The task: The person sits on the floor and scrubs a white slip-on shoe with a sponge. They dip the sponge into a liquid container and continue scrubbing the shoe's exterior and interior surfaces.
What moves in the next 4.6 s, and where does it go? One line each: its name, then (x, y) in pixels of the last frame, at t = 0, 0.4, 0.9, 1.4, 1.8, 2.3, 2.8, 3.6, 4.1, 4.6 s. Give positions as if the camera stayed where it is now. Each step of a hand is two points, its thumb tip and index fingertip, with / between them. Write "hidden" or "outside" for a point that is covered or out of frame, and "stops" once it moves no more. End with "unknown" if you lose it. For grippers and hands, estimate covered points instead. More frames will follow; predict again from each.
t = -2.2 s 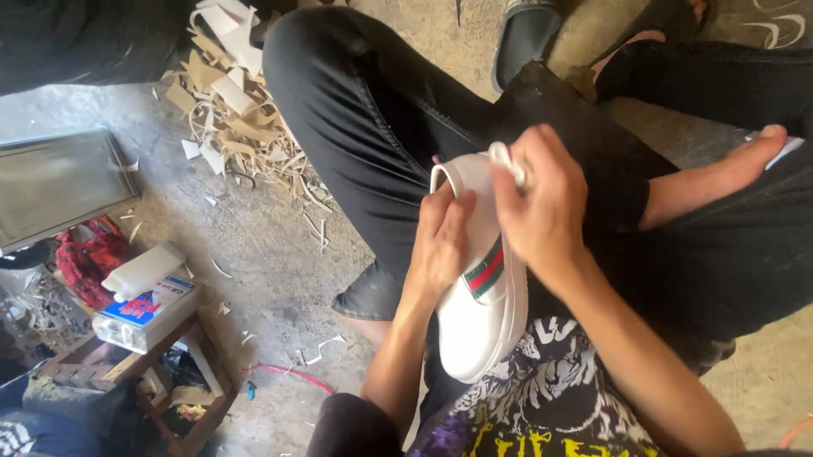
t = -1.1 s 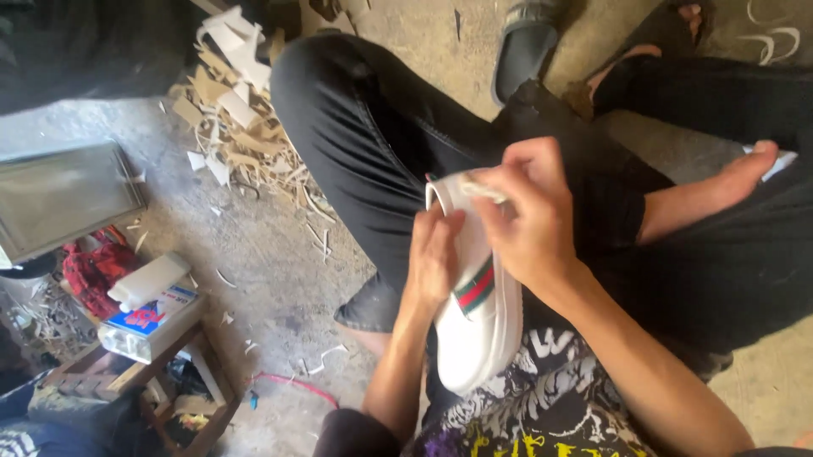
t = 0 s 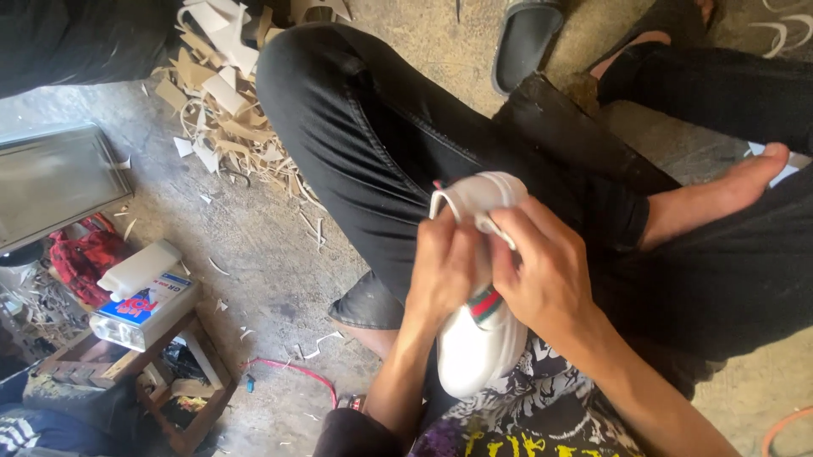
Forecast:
white slip-on shoe with green and red stripes: (484, 287) (482, 286) (480, 291) (482, 287) (480, 283) (482, 284) (482, 283) (476, 282) (469, 275) (471, 305)
small beige sponge: (494, 228) (492, 215) (497, 232) (503, 226) (485, 198) (506, 219) (549, 185) (494, 225) (475, 204) (648, 140)
left hand: (476, 215)/(478, 241) (474, 215)/(476, 236) (473, 218)/(478, 235) (475, 215)/(480, 234) (469, 214)/(479, 212) (475, 209)/(484, 219) (470, 217)/(478, 229) (470, 208)/(479, 228) (468, 203)/(474, 214) (446, 284)/(452, 295)
right hand: (489, 218)/(489, 217) (493, 212)/(489, 214) (492, 217)/(483, 217) (499, 215)/(490, 210) (488, 198)/(477, 198) (500, 212)/(489, 211) (530, 187)/(533, 183) (493, 211)/(482, 208) (491, 197)/(472, 201) (634, 144)/(643, 147)

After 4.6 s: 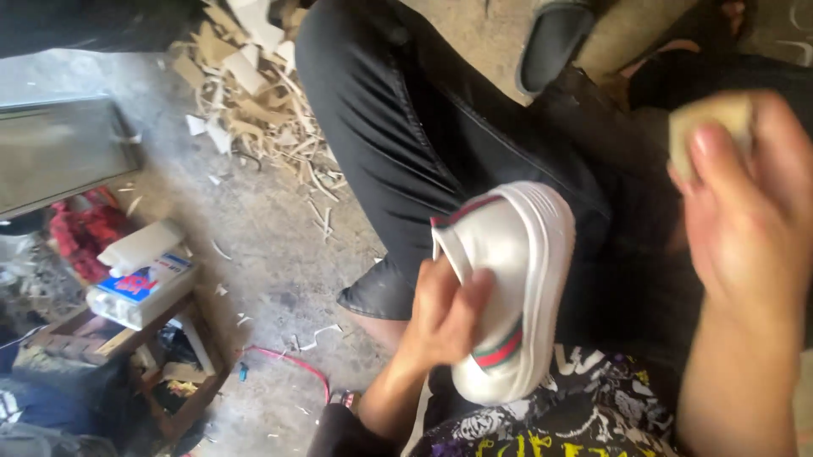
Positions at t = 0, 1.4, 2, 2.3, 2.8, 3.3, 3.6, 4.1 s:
white slip-on shoe with green and red stripes: (508, 292) (462, 259) (463, 263) (464, 269) (463, 265) (461, 273) (462, 269) (466, 280)
small beige sponge: (709, 132) (477, 216) (481, 224) (474, 216) (477, 223) (474, 231) (471, 219) (480, 237)
left hand: (484, 269)/(486, 282) (457, 224)/(453, 252) (452, 221)/(456, 244) (446, 228)/(457, 243) (439, 213)/(458, 202) (462, 235)/(455, 222) (460, 230)/(458, 232) (445, 229)/(467, 216)
right hand: (694, 135)/(702, 140) (474, 210)/(473, 215) (479, 217)/(476, 223) (478, 212)/(471, 214) (468, 218)/(468, 212) (473, 219)/(469, 221) (472, 216)/(471, 215) (468, 229)/(466, 227)

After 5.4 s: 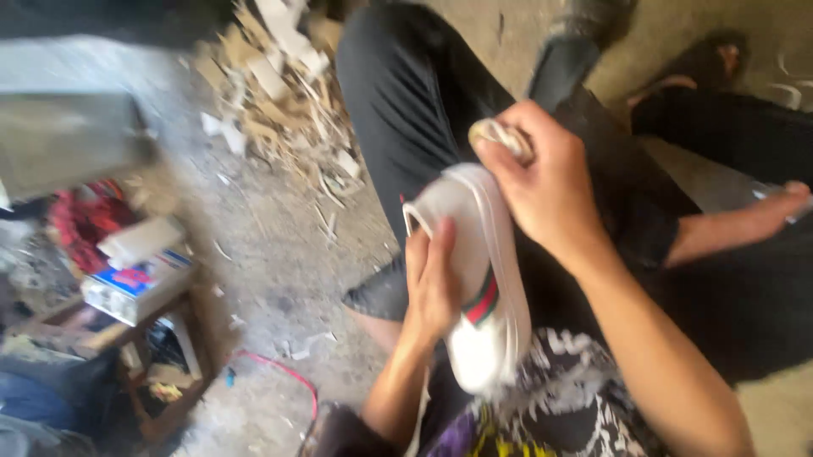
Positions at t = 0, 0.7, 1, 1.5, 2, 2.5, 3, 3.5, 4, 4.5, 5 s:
white slip-on shoe with green and red stripes: (478, 279) (530, 291) (530, 282) (523, 278) (528, 268) (526, 249) (509, 241) (509, 243) (513, 248) (514, 252) (512, 256)
small beige sponge: (500, 138) (612, 232) (610, 225) (518, 266) (615, 175) (545, 178) (519, 196) (521, 190) (525, 168) (518, 162) (516, 174)
left hand: (447, 221)/(449, 210) (519, 292)/(495, 302) (523, 295)/(513, 289) (512, 284)/(509, 236) (509, 223)/(512, 251) (513, 199)/(511, 231) (488, 180)/(502, 215) stops
right hand: (481, 149)/(488, 140) (604, 240)/(603, 215) (593, 234)/(595, 211) (531, 253)/(522, 250) (606, 180)/(610, 178) (535, 186)/(537, 193) (512, 183)/(513, 178) (519, 175)/(515, 173) (516, 167)/(511, 160) (515, 162)/(511, 154) (510, 175)/(507, 166)

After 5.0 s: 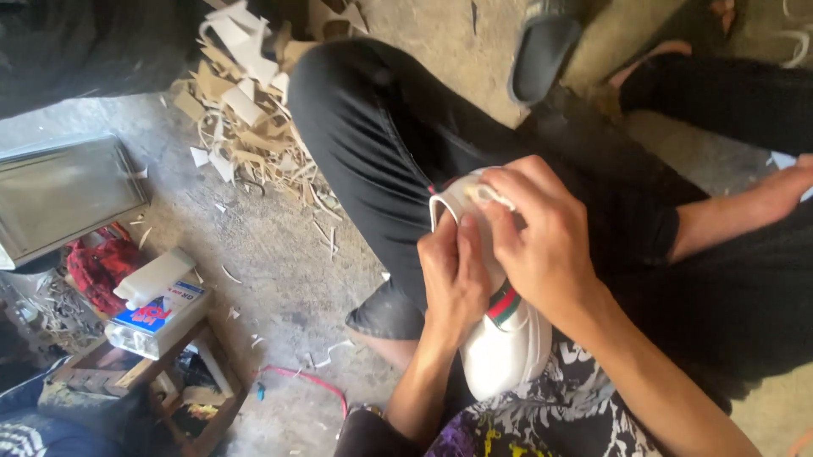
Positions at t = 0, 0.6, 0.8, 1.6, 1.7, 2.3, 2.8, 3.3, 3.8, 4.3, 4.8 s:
white slip-on shoe with green and red stripes: (495, 284) (497, 283) (504, 295) (552, 321) (560, 312) (788, 338) (795, 312) (641, 265) (600, 256) (588, 247) (598, 261)
small beige sponge: (490, 196) (500, 218) (509, 144) (582, 307) (651, 257) outside outside (801, 261) (697, 335) (664, 336) (761, 222)
left hand: (462, 212)/(480, 240) (469, 214)/(482, 243) (472, 232)/(483, 263) (542, 316)/(522, 331) (556, 332)/(534, 335) (764, 441)/(752, 407) (692, 390)/(750, 416) (651, 409)/(648, 363) (585, 300)/(596, 280) (524, 283)/(530, 305) (621, 348)/(584, 333)
right hand: (484, 197)/(479, 188) (496, 202)/(488, 193) (502, 155)/(508, 144) (593, 297)/(583, 277) (643, 267)/(641, 244) outside outside (809, 272)/(760, 252) (688, 341)/(684, 320) (652, 339)/(653, 319) (749, 229)/(762, 206)

